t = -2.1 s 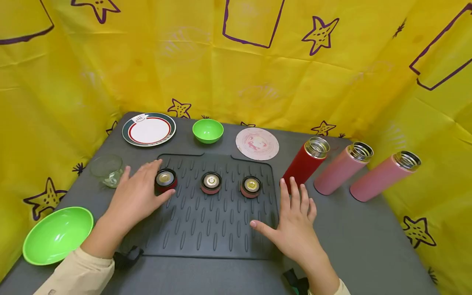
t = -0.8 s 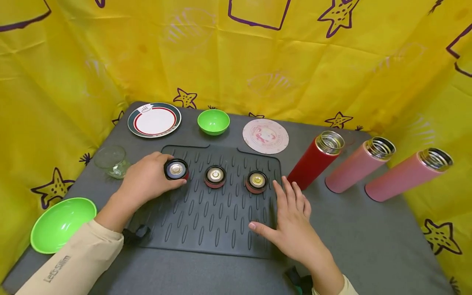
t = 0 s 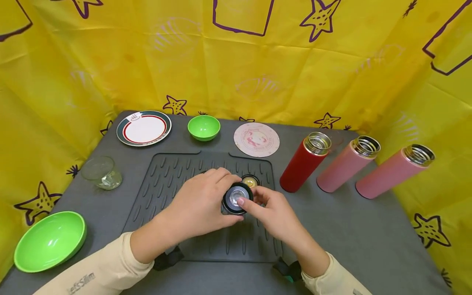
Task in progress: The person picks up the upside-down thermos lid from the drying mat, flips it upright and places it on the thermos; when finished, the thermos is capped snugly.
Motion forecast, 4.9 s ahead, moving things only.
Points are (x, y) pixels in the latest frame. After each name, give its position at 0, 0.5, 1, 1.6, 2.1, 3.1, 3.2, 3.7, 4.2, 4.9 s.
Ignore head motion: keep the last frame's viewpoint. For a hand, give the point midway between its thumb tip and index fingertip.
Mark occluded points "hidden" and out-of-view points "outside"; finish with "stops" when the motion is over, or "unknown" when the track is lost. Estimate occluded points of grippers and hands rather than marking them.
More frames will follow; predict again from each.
red thermos lid: (237, 198) (248, 194) (251, 194) (247, 177) (252, 169) (324, 128) (326, 127) (326, 129) stops
left hand: (237, 202) (247, 197) (253, 194) (250, 180) (255, 171) (328, 127) (331, 127) (332, 129) (329, 130) (323, 132)
right hand: (238, 202) (247, 197) (259, 195) (318, 158) (299, 158) (300, 155) stops

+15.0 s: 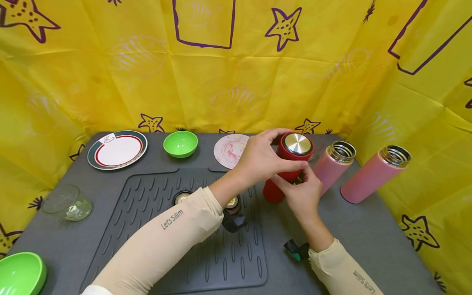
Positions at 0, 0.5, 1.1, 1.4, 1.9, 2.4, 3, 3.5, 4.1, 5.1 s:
left hand: (300, 149) (297, 148) (298, 151) (299, 150) (299, 150) (298, 153) (301, 150) (300, 153) (282, 151) (182, 184)

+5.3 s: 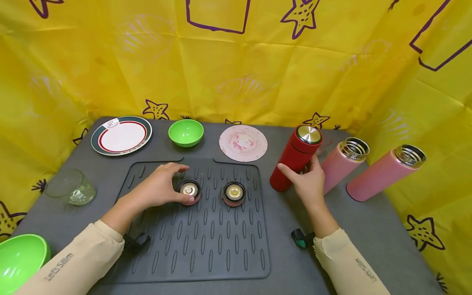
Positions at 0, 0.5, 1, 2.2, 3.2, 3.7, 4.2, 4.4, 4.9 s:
pink thermos lid: (189, 192) (188, 191) (203, 192) (221, 196) (209, 193) (205, 187) (211, 185) (223, 177) (294, 165)
pink thermos bottle: (341, 164) (341, 164) (341, 164) (341, 164) (341, 164) (337, 168) (342, 172) (339, 179) (320, 194)
left hand: (186, 183) (186, 193) (203, 195) (214, 189) (211, 195) (206, 188) (211, 186) (221, 179) (286, 166)
right hand: (289, 156) (305, 167) (258, 186) (225, 194) (331, 162) (335, 159) (337, 165) (332, 173) (311, 192)

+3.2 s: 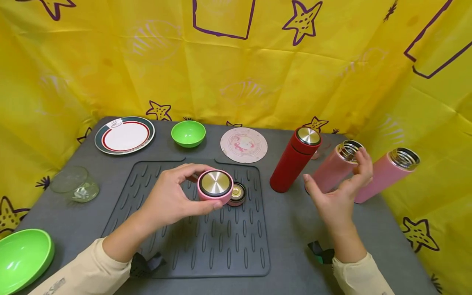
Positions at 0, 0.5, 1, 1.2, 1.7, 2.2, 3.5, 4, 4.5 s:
pink thermos lid: (215, 186) (210, 182) (214, 180) (224, 172) (286, 158) (339, 164) (334, 169) stops
pink thermos bottle: (334, 169) (335, 169) (340, 172) (338, 179) (320, 194) (315, 198) (314, 197) stops
left hand: (214, 191) (210, 185) (214, 183) (224, 176) (287, 163) (339, 169) (333, 168) (330, 172) (330, 166)
right hand: (329, 162) (334, 161) (335, 166) (330, 173) (310, 191) (303, 192) stops

